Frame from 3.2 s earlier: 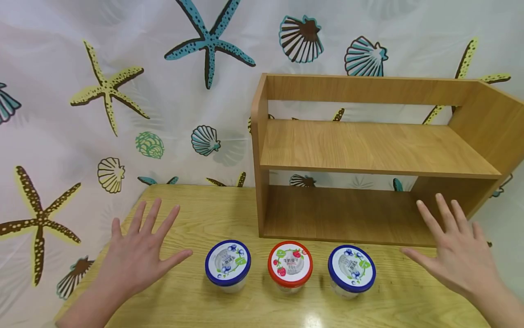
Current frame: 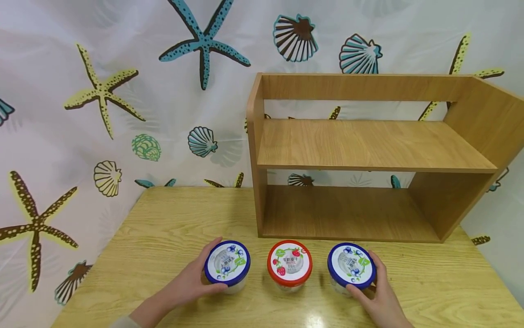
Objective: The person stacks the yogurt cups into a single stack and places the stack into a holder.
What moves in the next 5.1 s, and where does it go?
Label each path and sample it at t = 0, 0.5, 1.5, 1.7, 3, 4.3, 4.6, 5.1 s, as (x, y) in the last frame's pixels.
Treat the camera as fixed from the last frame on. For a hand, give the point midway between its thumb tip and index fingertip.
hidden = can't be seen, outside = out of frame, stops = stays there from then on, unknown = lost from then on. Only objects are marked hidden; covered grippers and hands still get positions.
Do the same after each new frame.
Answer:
blue-lidded yogurt cup: (228, 266) (228, 266) (226, 258) (227, 250) (299, 226) (352, 240) (356, 245) (356, 248)
left hand: (216, 248) (218, 250) (216, 242) (216, 236) (281, 213) (327, 223) (331, 229) (331, 231)

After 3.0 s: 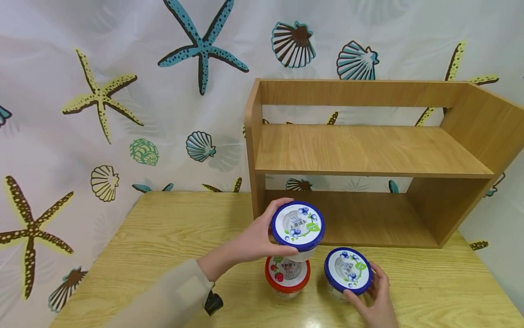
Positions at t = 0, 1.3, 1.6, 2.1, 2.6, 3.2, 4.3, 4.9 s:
blue-lidded yogurt cup: (297, 231) (350, 245) (354, 250) (354, 253) stops
left hand: (279, 218) (325, 228) (329, 234) (329, 235) (311, 232) (271, 242) (269, 255) (269, 256)

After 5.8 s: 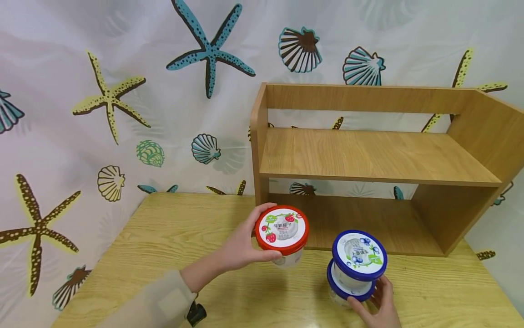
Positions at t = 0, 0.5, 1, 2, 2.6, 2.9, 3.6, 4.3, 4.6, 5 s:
red-lidded strawberry yogurt cup: (282, 234) (311, 212) (342, 203) (367, 223) (369, 232) stops
left hand: (265, 221) (290, 201) (317, 191) (341, 207) (342, 217) (340, 215) (292, 181) (252, 120) (251, 119) (252, 123)

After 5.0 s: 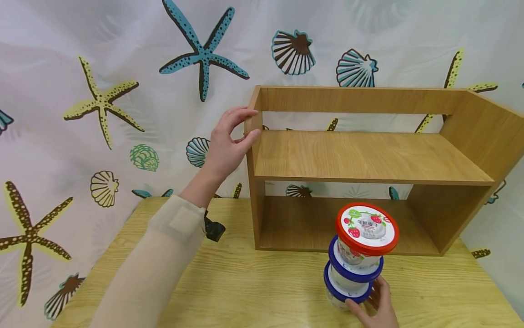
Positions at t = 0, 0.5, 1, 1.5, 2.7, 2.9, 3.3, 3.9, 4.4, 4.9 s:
blue-lidded yogurt cup: (355, 265) (355, 265) (355, 265) (358, 262) (378, 206) (382, 198) (390, 178) (396, 146) (403, 120) (388, 118)
red-lidded strawberry yogurt cup: (365, 233) (365, 233) (365, 233) (371, 230) (399, 161) (406, 150) (416, 125) (426, 85) (435, 52) (409, 58)
blue-lidded yogurt cup: (347, 283) (348, 284) (348, 284) (350, 281) (363, 236) (365, 230) (370, 212) (375, 187) (382, 163) (374, 158)
right hand: (335, 269) (330, 268) (330, 268) (331, 265) (348, 222) (350, 216) (355, 199) (361, 172) (366, 148) (358, 143)

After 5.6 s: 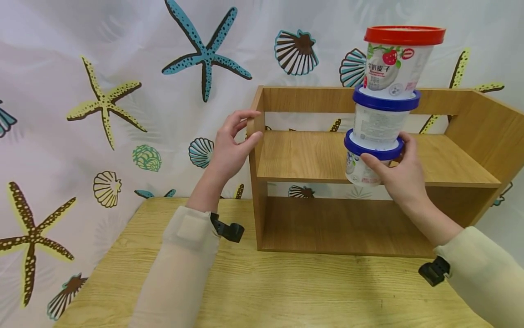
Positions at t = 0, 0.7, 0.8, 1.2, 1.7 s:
blue-lidded yogurt cup: (382, 118) (373, 111) (371, 110) (369, 108) (367, 106)
red-lidded strawberry yogurt cup: (399, 61) (386, 57) (385, 56) (383, 56) (381, 55)
blue-lidded yogurt cup: (371, 159) (363, 150) (362, 149) (360, 147) (358, 145)
right hand: (353, 144) (346, 137) (344, 136) unknown

